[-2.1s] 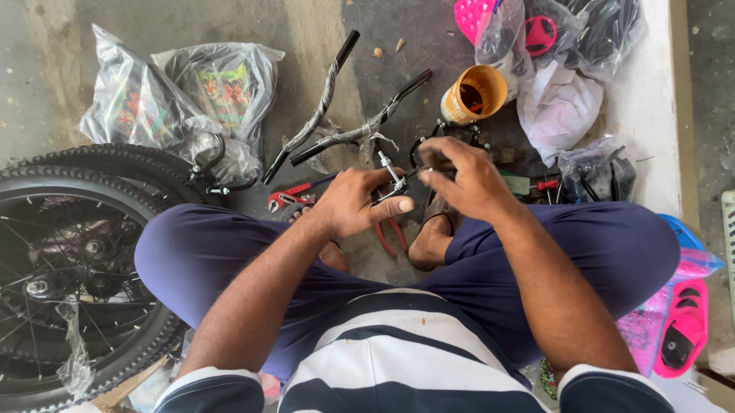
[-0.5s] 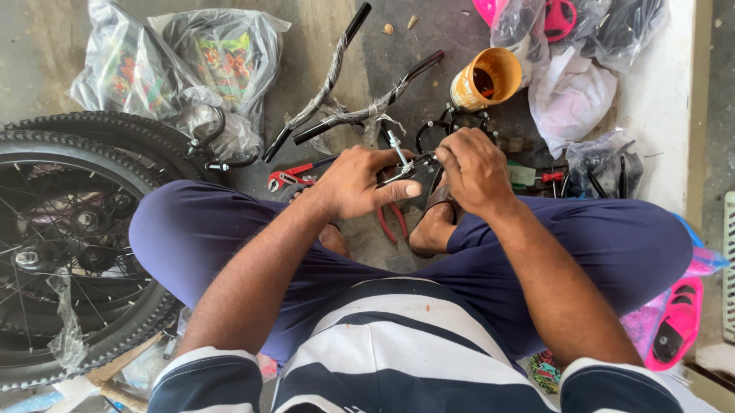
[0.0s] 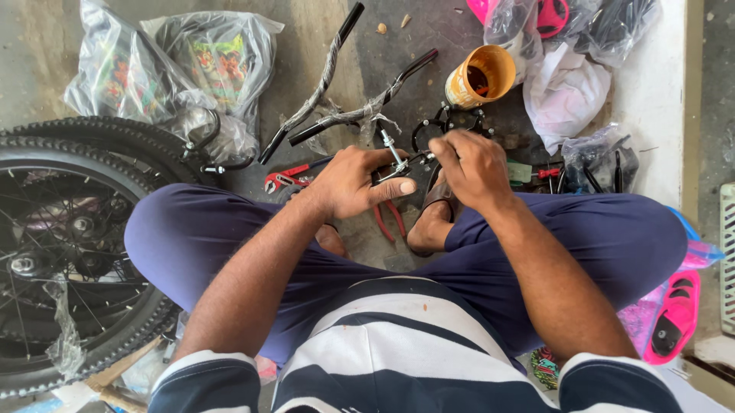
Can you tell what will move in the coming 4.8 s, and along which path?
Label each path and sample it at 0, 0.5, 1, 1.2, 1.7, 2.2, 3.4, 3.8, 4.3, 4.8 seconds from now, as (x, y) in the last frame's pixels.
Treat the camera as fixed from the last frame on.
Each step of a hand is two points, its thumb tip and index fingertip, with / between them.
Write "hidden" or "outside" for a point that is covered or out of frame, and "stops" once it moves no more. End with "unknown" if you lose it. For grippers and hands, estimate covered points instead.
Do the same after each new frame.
black bicycle brake caliper: (401, 165) (402, 164) (401, 161) (400, 158) (369, 125) (373, 122) (378, 115) (356, 99) stops
red-handled screwdriver: hidden hidden hidden hidden (372, 204) (384, 202) (458, 105) (399, 181) (397, 178) (400, 169)
left hand: (412, 190)/(405, 157) (414, 188)/(406, 154) (410, 183)/(405, 151) (409, 180)/(404, 149) (345, 122)/(369, 107) (382, 146)/(387, 96) (391, 127)/(373, 110) (379, 117)/(351, 101) (374, 112)/(352, 103) (372, 110)/(352, 103)
right hand: (434, 142)/(444, 149) (425, 139)/(448, 160) (426, 141)/(440, 150) (424, 130)/(444, 145) (392, 225)/(392, 206) (390, 214)/(395, 213) (437, 123)/(445, 105) (398, 196)/(398, 170) (398, 189)/(397, 165) (402, 189)/(400, 167)

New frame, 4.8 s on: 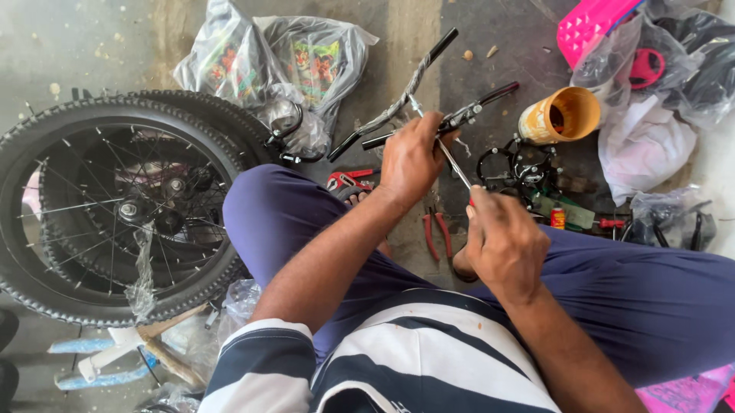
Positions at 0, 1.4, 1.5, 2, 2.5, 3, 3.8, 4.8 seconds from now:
black bicycle brake caliper: (448, 122) (467, 146) (474, 142) (474, 130) (456, 142) (430, 127) (431, 141) (464, 186)
red-handled screwdriver: (471, 193) (458, 206) stops
small silver wrench: hidden (420, 196) (420, 196) (420, 196) (420, 196) (413, 205) (408, 214) (492, 204)
left hand: (456, 133)/(438, 123) (476, 156)/(469, 147) (471, 151)/(462, 122) (455, 126)/(446, 146) (464, 120)/(443, 99) (445, 137)/(436, 120) (451, 168)/(448, 129) (443, 223)/(485, 180)
right hand: (473, 211)/(478, 189) (475, 166)/(471, 149) (483, 153)/(474, 152) (484, 149)/(474, 152) (470, 152)/(471, 139) (457, 135)/(467, 124) (406, 227)/(407, 233) (497, 217)/(494, 203)

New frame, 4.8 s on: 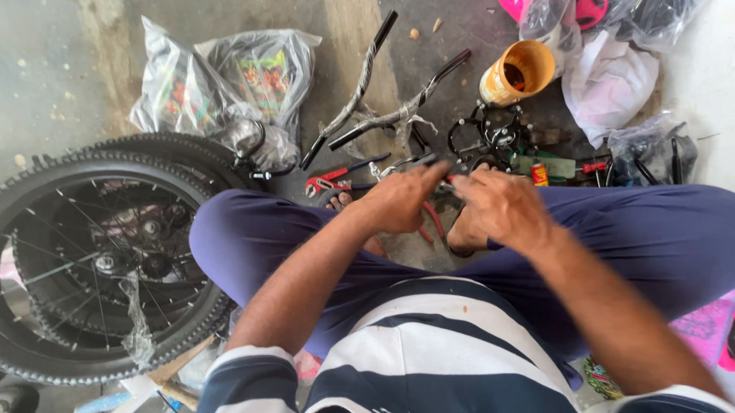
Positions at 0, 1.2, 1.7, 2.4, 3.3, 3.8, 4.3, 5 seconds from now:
black bicycle brake caliper: (427, 172) (431, 172) (437, 184) (424, 177) (436, 168) (428, 169) (419, 155) (418, 160)
small silver wrench: (457, 184) (444, 174) (451, 189) (448, 203) (448, 177) (443, 177) (461, 165) (438, 169)
left hand: (417, 213)/(446, 161) (438, 198)/(436, 135) (421, 218)/(440, 168) (427, 205)/(434, 132) (430, 155)/(451, 148) (428, 150)/(450, 145) (418, 139)/(431, 131) (427, 146)/(433, 138)
right hand: (462, 197)/(457, 183) (448, 186)/(447, 182) (441, 191)/(455, 184) (453, 187)/(433, 168) (439, 173)/(443, 142) (440, 168)/(442, 152) (462, 175)/(461, 165) (434, 177)/(430, 184)

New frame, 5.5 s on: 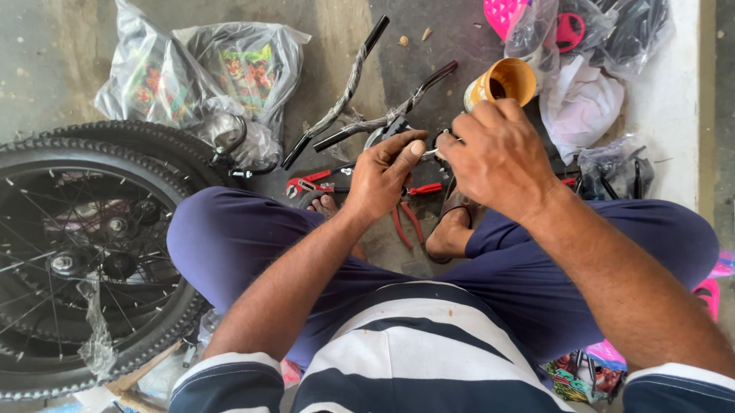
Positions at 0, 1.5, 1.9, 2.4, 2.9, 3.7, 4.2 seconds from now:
black bicycle brake caliper: (400, 140) (410, 138) (406, 140) (415, 159) (429, 148) (413, 162) (421, 195)
small silver wrench: (434, 151) (447, 158) (443, 164) (509, 154) (468, 156) (428, 169) (446, 185)
left hand: (421, 146)/(427, 136) (428, 145)/(435, 138) (432, 149)/(431, 142) (409, 134)/(426, 147) (415, 140)/(417, 128) (415, 141)/(422, 153) (434, 159)/(441, 186)
right hand: (447, 153)/(454, 148) (456, 160)/(467, 157) (442, 166)/(466, 165) (488, 150)/(484, 148) (444, 160)/(435, 165) (434, 180)/(428, 185) (435, 189)/(452, 178)

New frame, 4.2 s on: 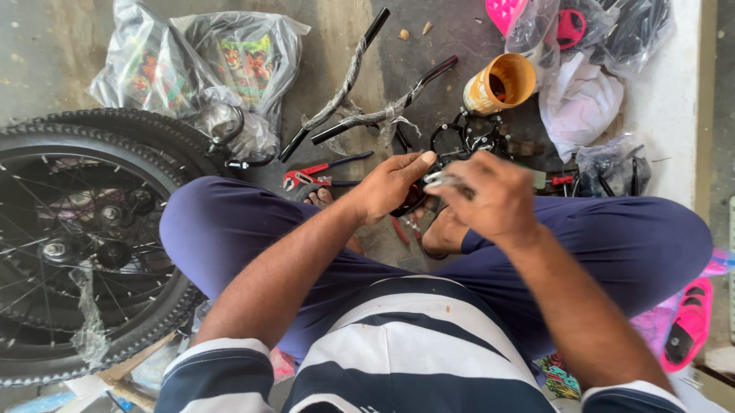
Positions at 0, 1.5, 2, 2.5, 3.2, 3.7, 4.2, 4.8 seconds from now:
black bicycle brake caliper: (418, 190) (415, 165) (406, 149) (406, 148) (397, 136) (400, 135) (407, 134) (436, 126)
small silver wrench: (442, 180) (430, 162) (445, 157) (431, 146) (432, 151) (432, 155) (507, 137) (487, 142)
left hand: (431, 155)/(438, 181) (411, 132)/(435, 141) (406, 129)/(423, 127) (412, 133)/(426, 130) (426, 147)/(428, 139) (420, 139)/(429, 136) (440, 168)/(443, 155) (420, 133)/(399, 108)
right hand: (432, 185)/(449, 173) (424, 158)/(437, 152) (449, 161)/(450, 150) (445, 146)/(444, 141) (441, 158)/(438, 143) (440, 160)/(449, 160) (483, 125)/(475, 149) (460, 141)/(442, 141)

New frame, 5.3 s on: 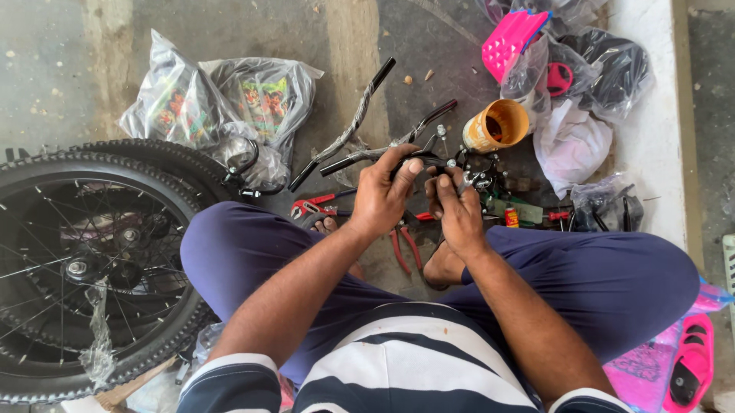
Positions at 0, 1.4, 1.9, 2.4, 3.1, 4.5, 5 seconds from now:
black bicycle brake caliper: (427, 159) (354, 103) (371, 132) (376, 133) (377, 139) (470, 125) (528, 165)
red-handled screwdriver: (420, 217) (433, 166) (416, 195) (412, 207) (417, 204) (393, 263) (393, 263)
small silver wrench: (463, 181) (368, 206) stops
left hand: (419, 163)/(418, 151) (390, 145)/(369, 128) (395, 147)/(375, 134) (393, 150)/(378, 141) (380, 152)/(371, 138) (395, 163)/(384, 174) (380, 150)/(369, 151)
right hand: (443, 175)/(429, 172) (444, 190)/(445, 169) (427, 220)/(411, 195) (415, 225)/(413, 202) (420, 216)/(418, 198) (411, 177)/(406, 178) (498, 198)/(507, 194)

